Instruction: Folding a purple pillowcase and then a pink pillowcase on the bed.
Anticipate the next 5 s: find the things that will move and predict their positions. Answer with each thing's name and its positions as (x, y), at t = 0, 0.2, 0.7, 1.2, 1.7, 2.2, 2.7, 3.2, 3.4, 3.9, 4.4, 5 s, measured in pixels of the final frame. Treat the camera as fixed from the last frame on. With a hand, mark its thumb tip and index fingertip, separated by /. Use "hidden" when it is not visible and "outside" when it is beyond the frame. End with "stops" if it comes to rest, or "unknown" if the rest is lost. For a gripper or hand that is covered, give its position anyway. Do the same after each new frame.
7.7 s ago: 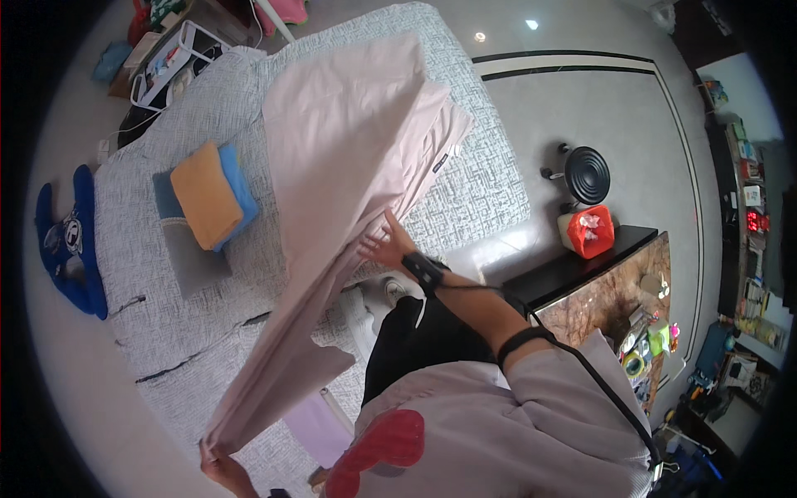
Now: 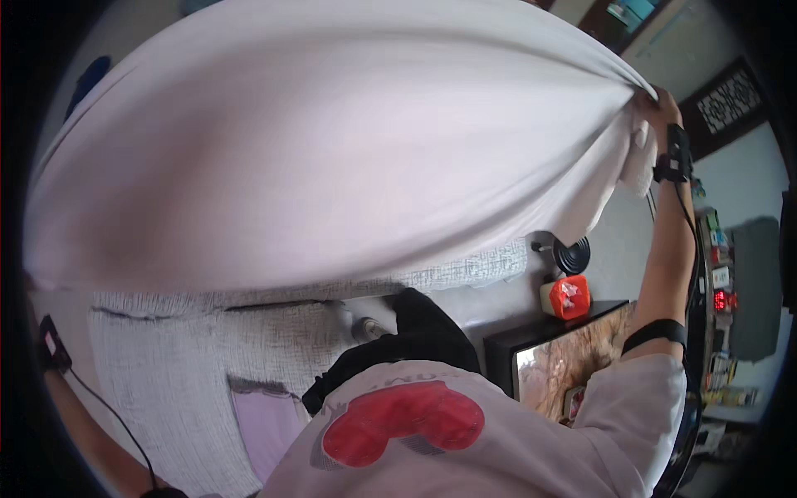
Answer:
pink pillowcase: (336, 149) (361, 182) (395, 312) (375, 317) (378, 213) (390, 221) (390, 221) (407, 221) (407, 216) (419, 207) (412, 215) (420, 212)
right hand: (642, 95)/(640, 93) (633, 103)/(634, 99) (644, 246)/(636, 239) (634, 179)/(631, 173) (520, 154)/(520, 156) (486, 298)/(485, 295) (517, 236)/(516, 233) (534, 252)/(527, 256) (531, 239)/(525, 243) (514, 214)/(513, 210) (519, 238)/(522, 242) (526, 235)/(523, 239)

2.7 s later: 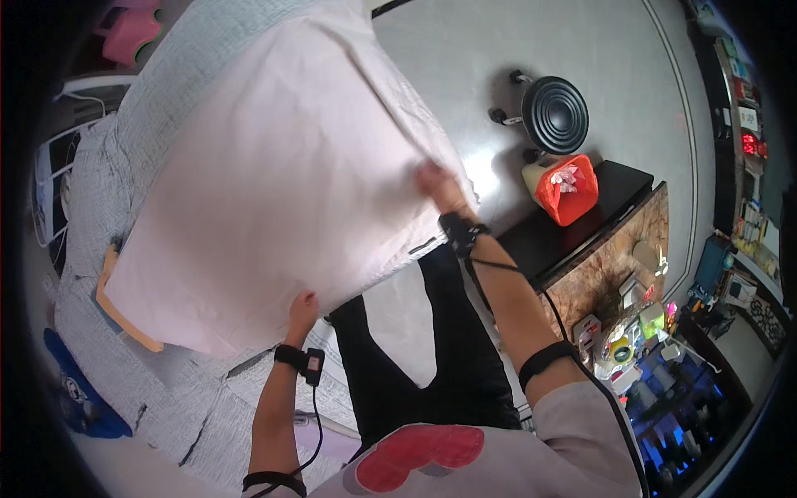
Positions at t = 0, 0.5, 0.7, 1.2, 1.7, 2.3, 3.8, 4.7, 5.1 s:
pink pillowcase: (289, 189) (301, 183) (297, 179) (299, 167) (298, 181) (301, 176) (297, 177) (322, 171) (308, 207)
left hand: (323, 291)/(321, 286) (406, 258)/(404, 255) (404, 263)/(403, 261) (410, 175)/(389, 159) (306, 175)/(296, 171) (276, 190)/(261, 158) (477, 209)/(476, 198) (469, 189)/(465, 185) (483, 214)/(473, 215)
right hand: (441, 173)/(440, 162) (484, 176)/(477, 178) (471, 161)/(465, 164) (402, 179)/(400, 164) (449, 165)/(461, 158) (460, 156)/(457, 161) (473, 149)/(454, 164) (404, 51)/(413, 33) (353, 16)/(342, 2)

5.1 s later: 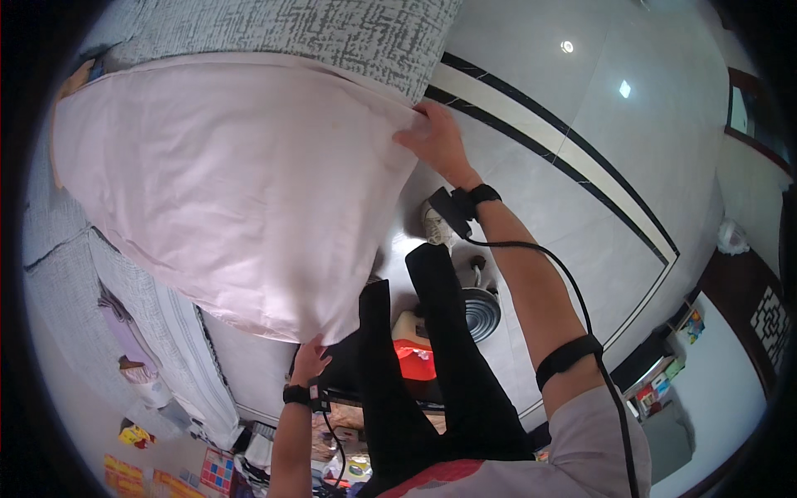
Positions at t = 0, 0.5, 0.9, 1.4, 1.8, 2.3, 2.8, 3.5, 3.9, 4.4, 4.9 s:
pink pillowcase: (247, 184) (246, 177) (238, 181) (271, 159) (299, 150) (307, 156) (304, 176) (319, 180) (329, 191) (296, 218) (268, 240)
left hand: (336, 339)/(332, 329) (394, 220)/(377, 212) (367, 210)/(359, 199) (379, 209)/(374, 210) (395, 194)/(386, 197) (417, 180)/(412, 173) (415, 190)/(395, 175) (423, 180)/(415, 165) (433, 187)/(430, 176) (449, 196)/(441, 181) (383, 238)/(407, 227)
right hand: (419, 135)/(436, 104) (405, 200)/(401, 180) (445, 161)/(442, 141) (460, 128)/(452, 130) (486, 126)/(476, 123) (482, 140)/(481, 133) (500, 159)/(493, 144) (448, 133)/(441, 116) (494, 169)/(486, 152) (442, 158)/(443, 168) (391, 174)/(399, 172)

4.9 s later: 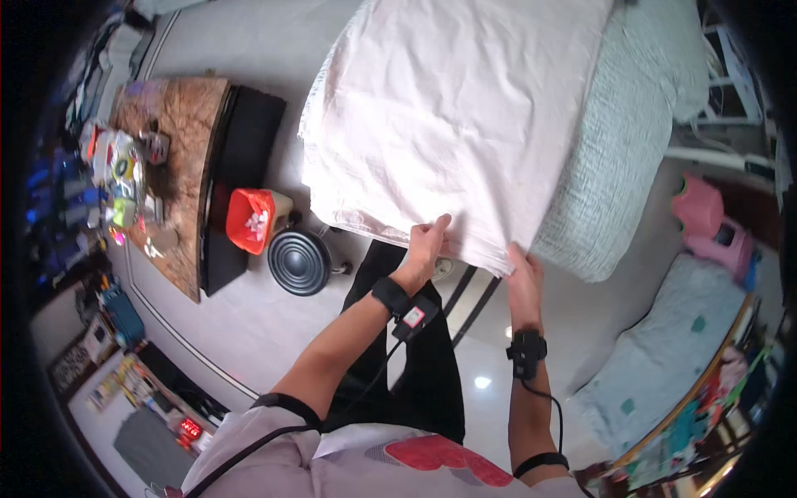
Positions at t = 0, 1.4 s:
pink pillowcase: (455, 122) (410, 83)
left hand: (445, 214)/(441, 225) (385, 133)/(367, 122)
right hand: (515, 244)/(506, 241) (595, 229)/(587, 228)

